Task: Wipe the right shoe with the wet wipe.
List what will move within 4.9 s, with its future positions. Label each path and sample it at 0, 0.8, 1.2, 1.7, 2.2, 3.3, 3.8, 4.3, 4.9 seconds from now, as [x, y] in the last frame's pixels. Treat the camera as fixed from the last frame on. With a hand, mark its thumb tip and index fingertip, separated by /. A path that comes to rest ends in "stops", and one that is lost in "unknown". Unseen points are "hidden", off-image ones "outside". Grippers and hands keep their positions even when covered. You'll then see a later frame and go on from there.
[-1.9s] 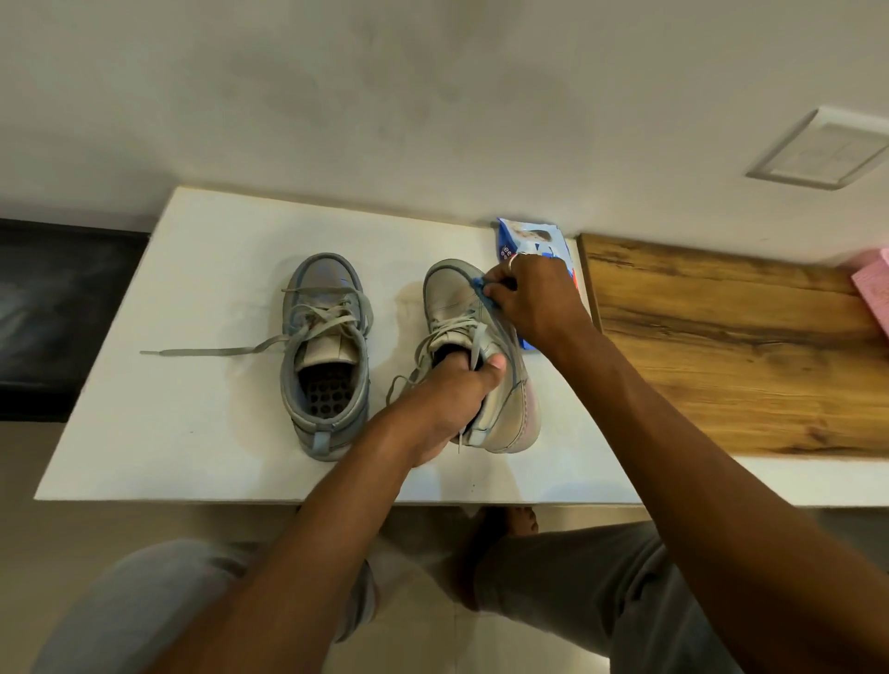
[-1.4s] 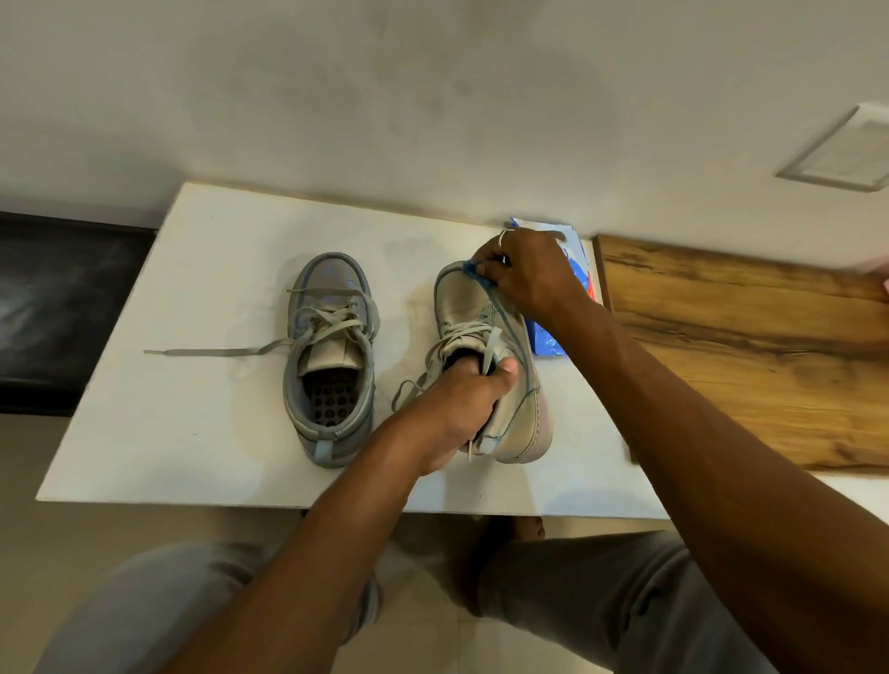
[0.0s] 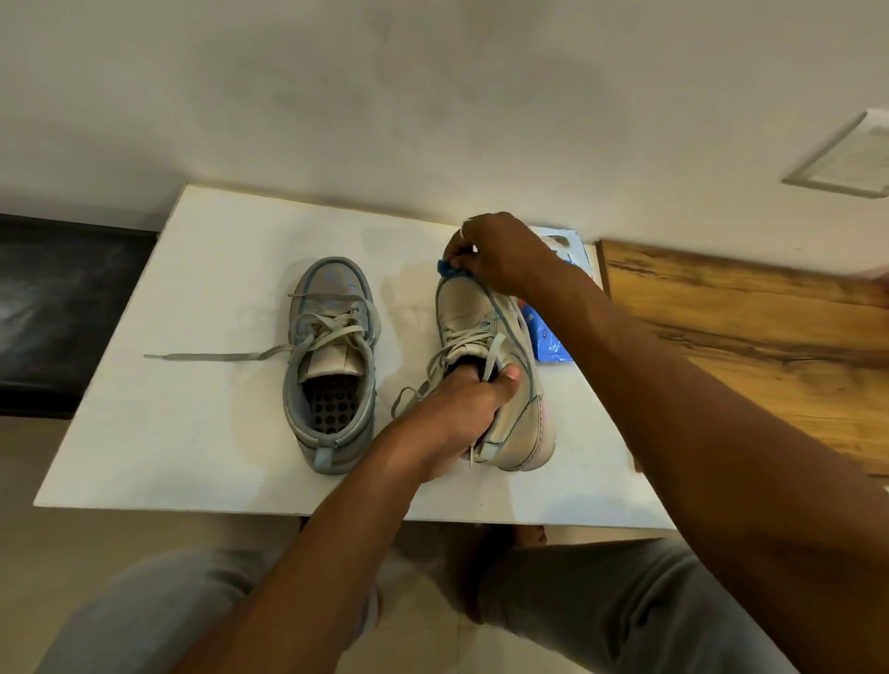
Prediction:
grey sneaker with pink heel: [489, 361] [492, 360] [496, 360] [510, 305] [513, 288] [491, 309] [475, 311] [470, 308] [502, 314]
small blue wet wipe: [447, 268] [531, 353] [545, 390] [597, 342] [522, 319] [542, 325] [517, 325] [530, 322] [548, 354]
left hand: [525, 359]/[510, 354] [520, 360]/[508, 351] [550, 405]/[516, 363] [502, 282]/[513, 288] [491, 290]/[521, 281] [555, 360]/[564, 337] [552, 374]/[551, 382] [555, 380]/[546, 375] [564, 373]/[565, 358]
right hand: [458, 259]/[449, 257] [535, 347]/[535, 350] [549, 389]/[553, 408] [601, 348]/[600, 341] [549, 328]/[545, 312] [559, 329]/[552, 312] [535, 324]/[527, 326] [553, 324]/[538, 313] [568, 362]/[567, 337]

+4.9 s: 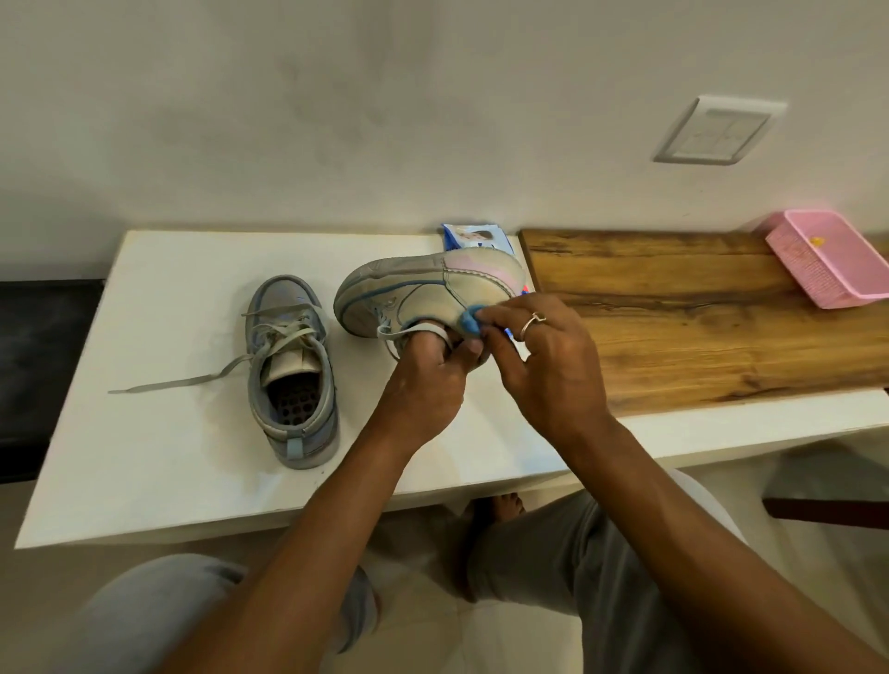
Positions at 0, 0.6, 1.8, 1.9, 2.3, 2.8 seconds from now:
grey sneaker with pink heel: [428, 295] [449, 284] [352, 274] [350, 279] [346, 291] [347, 287]
small blue wet wipe: [471, 321] [499, 290] [404, 281] [403, 285] [381, 301] [358, 314]
left hand: [487, 335]/[485, 322] [470, 303]/[474, 283] [400, 352]/[395, 305] [400, 354]/[398, 309] [406, 359]/[407, 333] [414, 344]/[409, 309]
right hand: [487, 324]/[484, 305] [509, 296]/[508, 282] [413, 284]/[406, 270] [412, 285]/[403, 273] [402, 296]/[387, 284] [385, 307]/[371, 291]

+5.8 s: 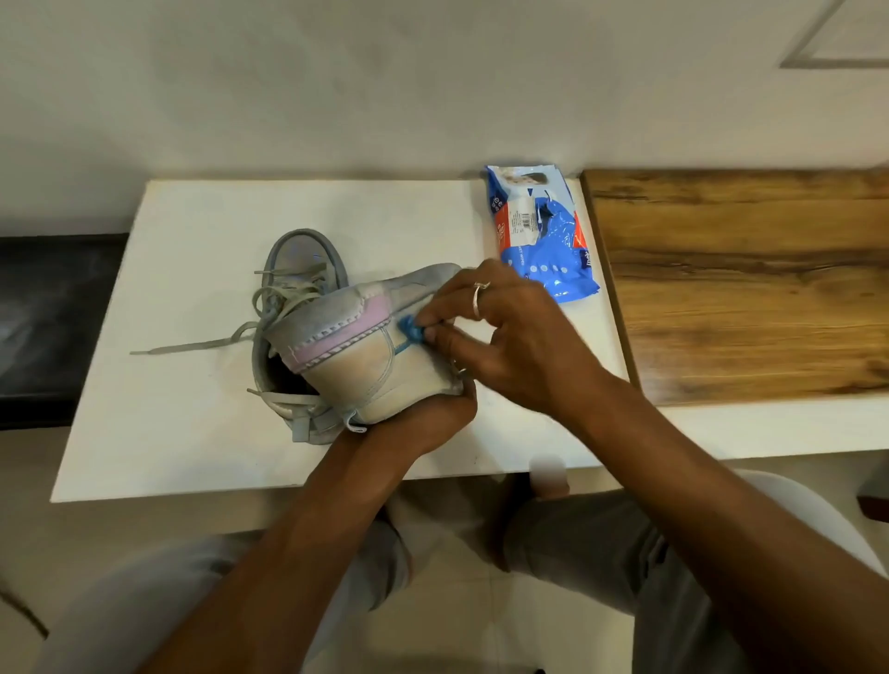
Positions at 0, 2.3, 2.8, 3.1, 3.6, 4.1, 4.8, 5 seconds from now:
small blue wet wipe: [411, 329] [436, 366] [436, 365] [423, 359] [454, 320] [418, 343] [447, 318] [482, 299]
right hand: [428, 327]/[417, 313] [457, 362]/[436, 358] [458, 358]/[441, 354] [440, 353]/[424, 345] [466, 318]/[455, 310] [429, 342]/[415, 338] [457, 316]/[449, 310] [491, 297]/[484, 287]

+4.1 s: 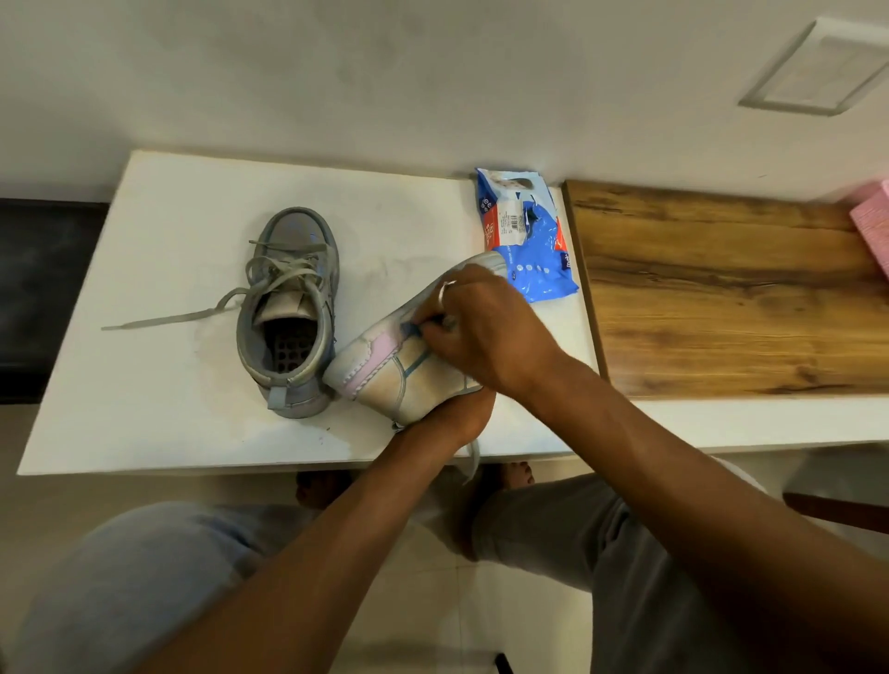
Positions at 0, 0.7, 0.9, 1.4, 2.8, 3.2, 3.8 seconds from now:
grey sneaker with pink heel: [411, 347] [415, 347] [416, 345] [413, 343] hidden hidden [429, 333]
small blue wet wipe: [415, 328] [443, 306] [475, 291] [454, 304] [463, 284] [477, 272] [497, 247]
left hand: [467, 411]/[483, 390] [442, 415]/[450, 393] [429, 419]/[446, 395] [428, 415]/[450, 393] unknown
right hand: [426, 328]/[412, 323] [453, 304]/[445, 299] [484, 290]/[477, 280] [471, 304]/[459, 293] [481, 286]/[470, 272] [490, 272]/[483, 259] [511, 251]/[502, 238]

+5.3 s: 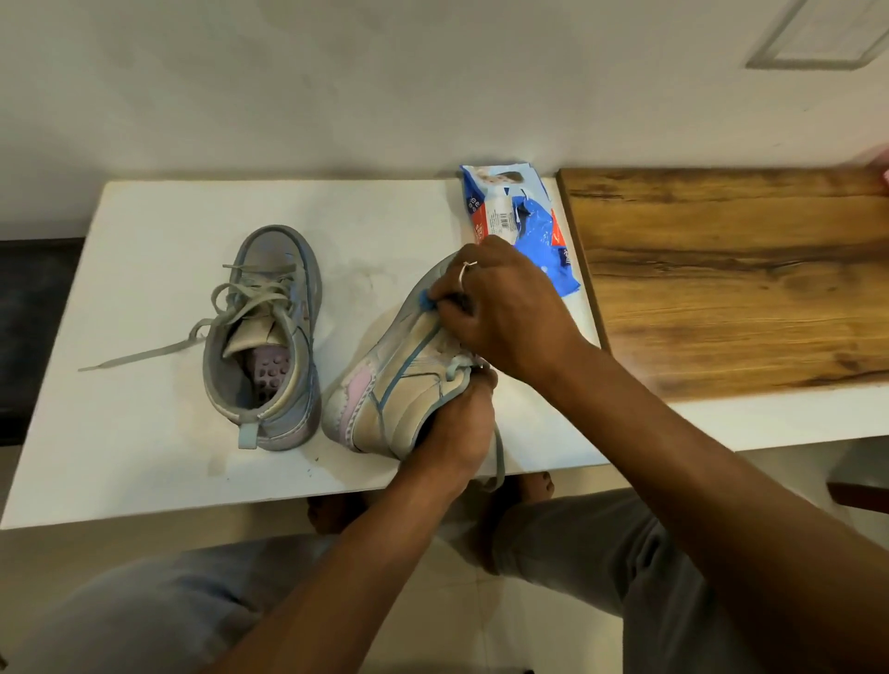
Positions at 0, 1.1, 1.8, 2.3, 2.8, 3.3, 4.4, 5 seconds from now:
grey sneaker with pink heel: [408, 364] [412, 358] [419, 347] [420, 342] [455, 331] [438, 337] [420, 333] [419, 331]
small blue wet wipe: [426, 300] [444, 286] [511, 253] [502, 252] [481, 235] [454, 297] [405, 287] [415, 271]
left hand: [483, 360]/[482, 347] [483, 351]/[495, 343] [482, 357]/[483, 346] [475, 349]/[473, 334] [459, 323]/[471, 296] [434, 320]/[446, 293] [418, 317]/[428, 290] [417, 318]/[425, 291]
right hand: [445, 296]/[428, 291] [466, 284]/[449, 275] [519, 257]/[514, 252] [514, 251]/[503, 241] [499, 244]/[493, 226] [465, 294]/[451, 286] [422, 290]/[413, 290] [427, 262]/[416, 265]

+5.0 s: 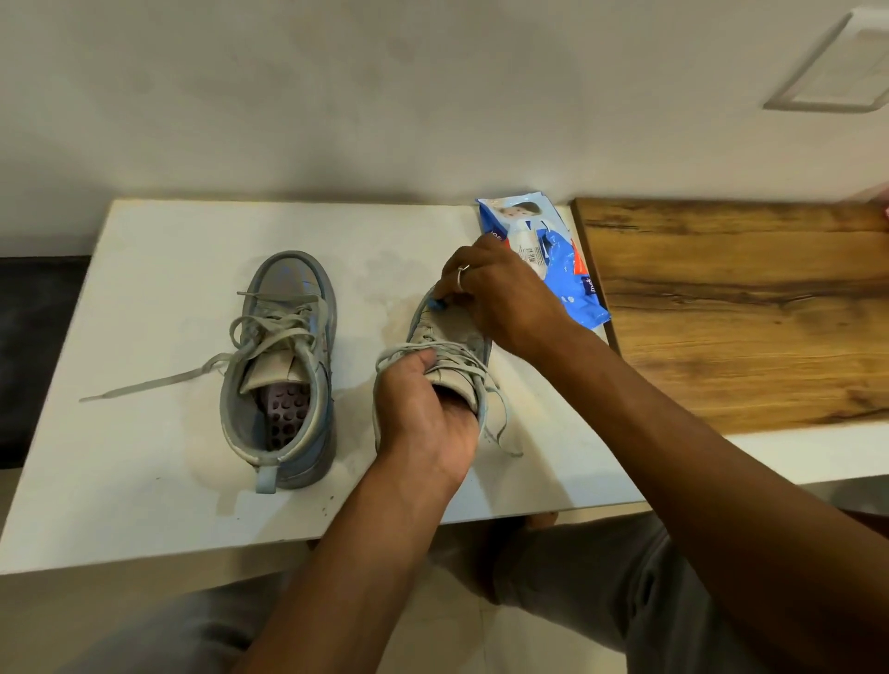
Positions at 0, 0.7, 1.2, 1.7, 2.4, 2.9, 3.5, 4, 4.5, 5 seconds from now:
grey sneaker with pink heel: [442, 367] [441, 369] [435, 369] [448, 376] [463, 396] [464, 398] [460, 403] [456, 409] [457, 408] [460, 401]
small blue wet wipe: [436, 303] [463, 334] [449, 288] [458, 265] [510, 267] [501, 277] [490, 294] [491, 297] [492, 300] [516, 278]
left hand: [441, 354]/[447, 325] [440, 354]/[449, 320] [442, 355]/[447, 318] [471, 363]/[470, 337] [525, 386]/[483, 365] [504, 394]/[480, 364] [516, 381]/[493, 359] [489, 411]/[481, 382] [502, 394]/[483, 370] [508, 391]/[494, 369]
right hand: [450, 295]/[437, 297] [487, 328]/[467, 322] [464, 283]/[455, 280] [480, 254]/[462, 251] [535, 265]/[513, 252] [531, 280]/[511, 262] [511, 307]/[489, 281] [477, 352]/[450, 335] [520, 308]/[491, 286] [538, 277]/[521, 263]

